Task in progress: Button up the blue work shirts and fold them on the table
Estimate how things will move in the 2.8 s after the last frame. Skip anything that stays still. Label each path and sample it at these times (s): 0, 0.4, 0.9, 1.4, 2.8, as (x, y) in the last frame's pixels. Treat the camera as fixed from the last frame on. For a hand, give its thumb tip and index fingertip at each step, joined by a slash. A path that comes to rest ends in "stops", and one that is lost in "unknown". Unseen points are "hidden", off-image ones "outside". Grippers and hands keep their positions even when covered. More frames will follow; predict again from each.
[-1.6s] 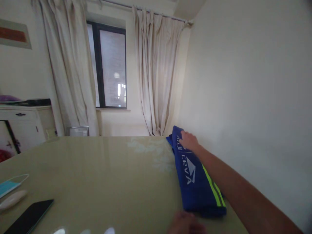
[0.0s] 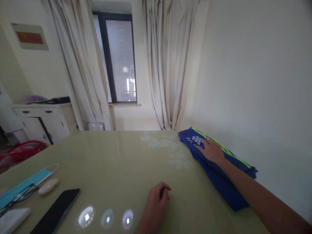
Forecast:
left hand: (167, 189)/(170, 192) (166, 189)/(170, 192) (174, 200)/(175, 200) (172, 197)/(172, 196) (168, 189)/(158, 199)
right hand: (198, 145)/(202, 139) (208, 168)/(213, 161) (183, 190)/(179, 180) (185, 188)/(180, 182) (183, 187)/(181, 178)

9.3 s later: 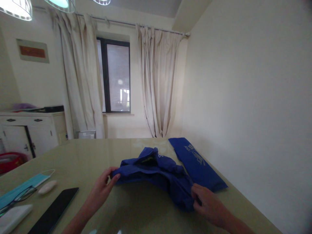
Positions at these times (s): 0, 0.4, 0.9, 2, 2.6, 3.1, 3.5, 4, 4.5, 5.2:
blue work shirt with neon yellow stripes: (154, 172) (154, 195) (153, 185) (151, 182) (146, 169) stops
left hand: (119, 174)/(119, 171) (120, 196)/(118, 203) (127, 161)/(125, 151) (143, 187)/(142, 174) (139, 171)/(140, 169) (142, 177)/(136, 168) (140, 170)/(142, 170) (146, 172)/(143, 176) stops
right hand: (198, 203)/(194, 202) (186, 181)/(184, 179) (168, 155)/(166, 153) (182, 150)/(181, 146) (144, 183)/(144, 172) (151, 186)/(150, 174) (151, 178)/(151, 169) (147, 179)/(149, 180) (146, 182)/(145, 182) (147, 177)/(149, 179)

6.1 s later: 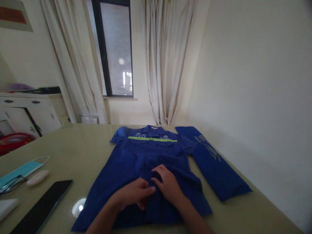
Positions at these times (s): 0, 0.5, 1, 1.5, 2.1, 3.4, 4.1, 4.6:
blue work shirt with neon yellow stripes: (149, 168) (149, 167) (149, 167) (150, 166) (150, 172) stops
left hand: (157, 189)/(150, 196) (151, 171)/(148, 170) (147, 163)/(145, 174) (153, 169)/(148, 177) (150, 167)/(147, 173) (149, 169)/(148, 174) (152, 164)/(151, 168) (152, 163)/(152, 168)
right hand: (154, 177)/(151, 173) (153, 177)/(151, 180) (150, 175)/(148, 178) (153, 176)/(154, 180) (155, 176)/(150, 168) (153, 177)/(152, 178) (153, 170)/(149, 173) (155, 170)/(154, 172)

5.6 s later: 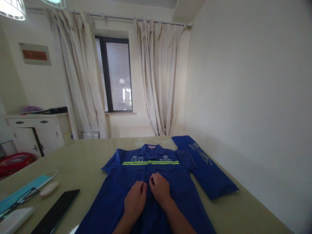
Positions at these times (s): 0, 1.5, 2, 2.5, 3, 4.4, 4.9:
blue work shirt with neon yellow stripes: (148, 189) (150, 189) (151, 191) (149, 198) stops
left hand: (144, 184)/(146, 186) (152, 172)/(153, 175) (148, 174)/(152, 175) (150, 203)/(153, 190) (145, 178)/(145, 177) (148, 168)/(149, 171) (150, 168)/(151, 171)
right hand: (152, 180)/(151, 182) (154, 175)/(155, 178) (155, 173)/(150, 170) (154, 178)/(152, 177) (153, 179)/(151, 175) (152, 174)/(150, 172) (153, 173)/(149, 173)

